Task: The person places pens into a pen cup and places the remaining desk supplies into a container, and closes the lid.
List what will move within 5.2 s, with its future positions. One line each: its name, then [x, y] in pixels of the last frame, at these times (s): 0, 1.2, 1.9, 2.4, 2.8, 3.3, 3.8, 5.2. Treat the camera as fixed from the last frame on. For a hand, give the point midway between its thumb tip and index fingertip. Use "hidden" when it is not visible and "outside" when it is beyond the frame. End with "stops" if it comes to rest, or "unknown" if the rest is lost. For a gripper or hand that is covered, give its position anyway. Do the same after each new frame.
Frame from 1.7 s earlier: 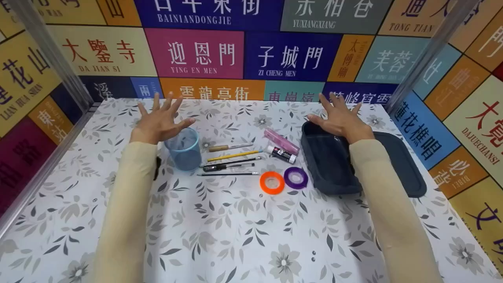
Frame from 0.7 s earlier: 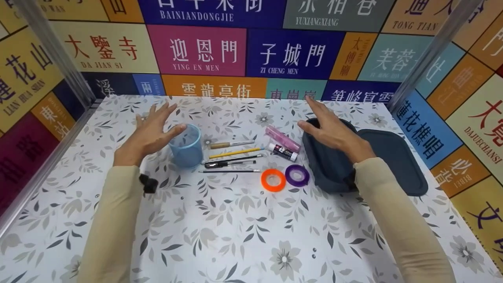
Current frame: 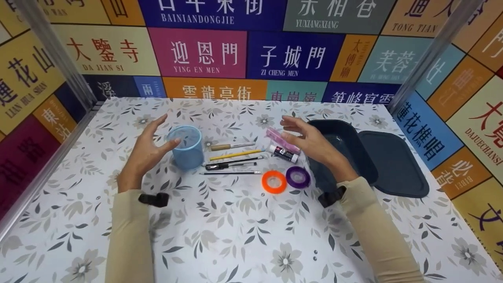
black and silver striped pencil: [230, 173] [230, 173] [230, 173] [230, 173] [229, 173] [229, 178] [231, 170] [239, 166]
left hand: [179, 123] [185, 134] [187, 138] stops
right hand: [287, 123] [257, 154] [255, 164] [256, 168] [258, 168] [257, 165] [259, 150] [262, 134]

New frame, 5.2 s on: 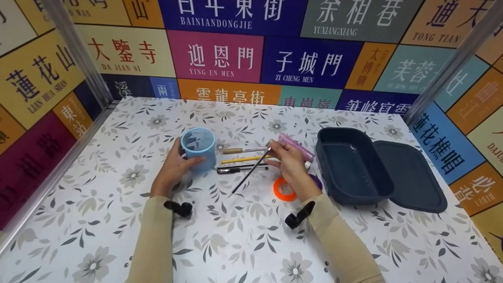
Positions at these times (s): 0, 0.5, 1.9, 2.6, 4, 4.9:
black and silver striped pencil: [251, 171] [242, 154] [220, 130] [213, 137] stops
right hand: [275, 139] [266, 121] [244, 97] [234, 110] [260, 138] [267, 160]

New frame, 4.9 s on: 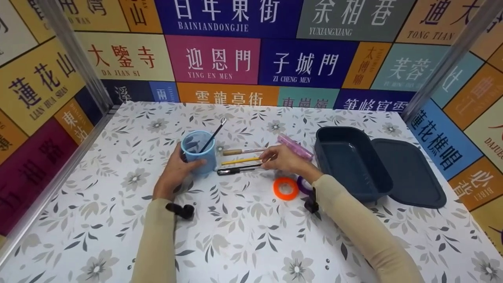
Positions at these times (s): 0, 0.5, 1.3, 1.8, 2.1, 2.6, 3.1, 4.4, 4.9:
clear pen with black cap: [241, 170] [241, 170] [241, 167] [243, 161] [245, 160] [241, 161] [236, 150] [217, 137] [213, 140]
right hand: [266, 160] [269, 165] [269, 159] [265, 140] [266, 133] [262, 134] [257, 123] [239, 109] [231, 117]

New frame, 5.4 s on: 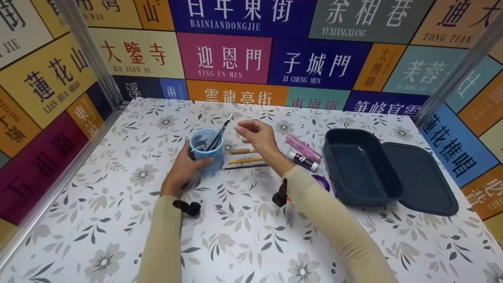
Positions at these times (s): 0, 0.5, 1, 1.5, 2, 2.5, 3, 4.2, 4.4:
black and silver striped pencil: [252, 166] [252, 166] [252, 166] [252, 166] [253, 168] [253, 169] [254, 168] [262, 154] [260, 148]
right hand: [243, 122] [258, 136] [267, 147] [270, 154] [272, 162] [275, 165] [277, 166] [279, 128] [279, 122]

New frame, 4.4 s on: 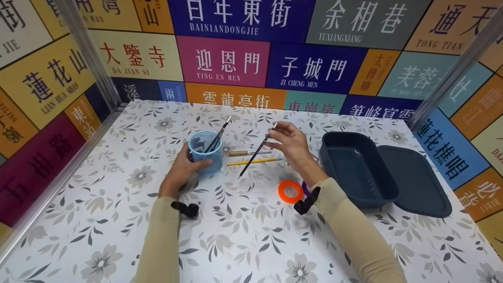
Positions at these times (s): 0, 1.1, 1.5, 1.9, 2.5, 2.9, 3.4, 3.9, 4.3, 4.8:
black and silver striped pencil: [258, 150] [243, 120] [238, 126] [234, 129] [227, 135] [222, 138] [220, 140] stops
right hand: [277, 125] [272, 94] [266, 103] [260, 107] [250, 111] [242, 116] [238, 123] [250, 122] [262, 121] [267, 131]

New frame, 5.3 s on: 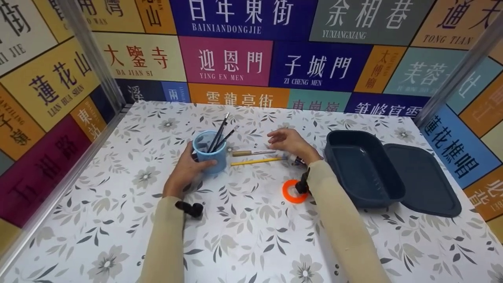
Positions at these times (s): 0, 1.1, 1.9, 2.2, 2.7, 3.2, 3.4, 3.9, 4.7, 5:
white pen with gold cap: [254, 153] [254, 152] [260, 143] [265, 143] [261, 137] [251, 134] [245, 132] [228, 132] [225, 140] [221, 143]
right hand: [275, 138] [275, 146] [277, 124] [278, 118] [278, 109] [272, 105] [267, 104] [254, 106] [246, 119] [241, 123]

